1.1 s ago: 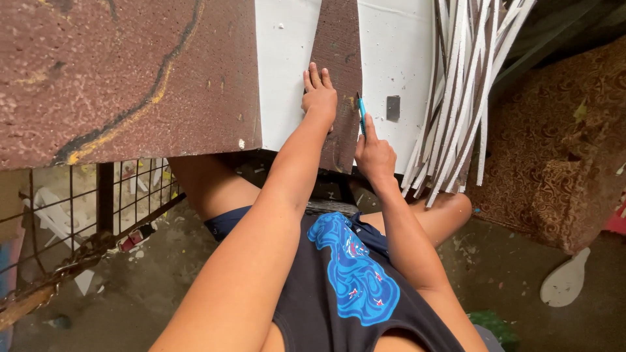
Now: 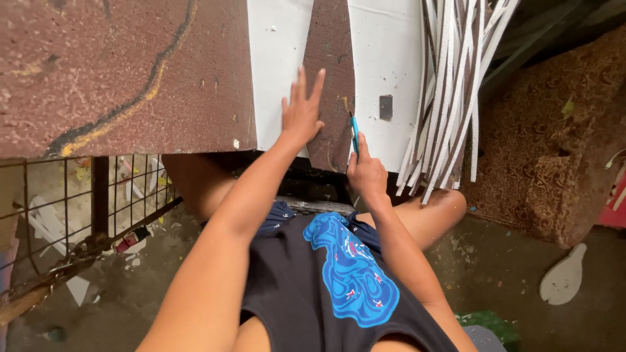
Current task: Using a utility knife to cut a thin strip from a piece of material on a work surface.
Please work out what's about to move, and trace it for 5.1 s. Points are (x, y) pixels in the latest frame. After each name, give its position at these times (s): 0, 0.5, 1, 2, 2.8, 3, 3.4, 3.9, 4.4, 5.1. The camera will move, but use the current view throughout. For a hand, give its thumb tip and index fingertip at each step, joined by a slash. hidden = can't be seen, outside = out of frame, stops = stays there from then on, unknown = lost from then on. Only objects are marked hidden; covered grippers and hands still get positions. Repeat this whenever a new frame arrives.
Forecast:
blue utility knife: (355, 135) (357, 137) (356, 139) (354, 130) (354, 107) (353, 106) (353, 113) (351, 125) (349, 140) (346, 162)
tapered brown foam piece: (329, 78) (329, 78) (329, 78) (327, 80) (325, 66) (325, 64) (326, 66) (325, 69) (326, 71) (326, 74)
left hand: (322, 126)/(322, 71) (215, 186)/(186, 198) (194, 183)/(200, 197) (325, 156)/(325, 130) (328, 130)/(328, 90) stops
right hand: (353, 155)/(361, 132) (353, 156)/(360, 134) (353, 157)/(359, 135) (353, 150)/(358, 127) (351, 125)/(358, 104) (350, 126)/(356, 105) (352, 133)/(359, 111) (350, 145)/(357, 122) (349, 160)/(355, 138) (344, 182)/(353, 160)

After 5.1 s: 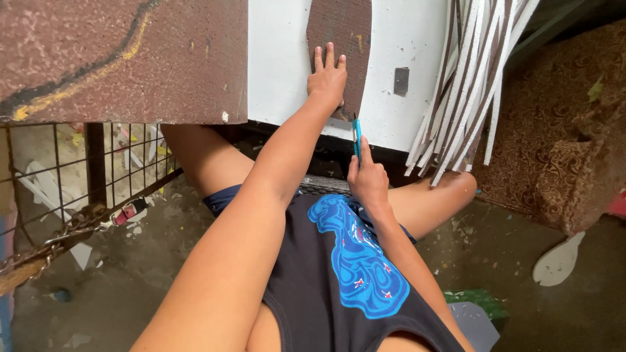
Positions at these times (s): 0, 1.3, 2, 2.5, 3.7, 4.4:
blue utility knife: (357, 138) (388, 4) outside outside outside (371, 22)
tapered brown foam piece: (340, 39) (342, 4) (341, 5) (340, 1) (340, 7) (340, 8)
right hand: (354, 159)/(364, 136) (391, 26)/(396, 3) outside outside (371, 7)/outside (375, 48)/(376, 22)

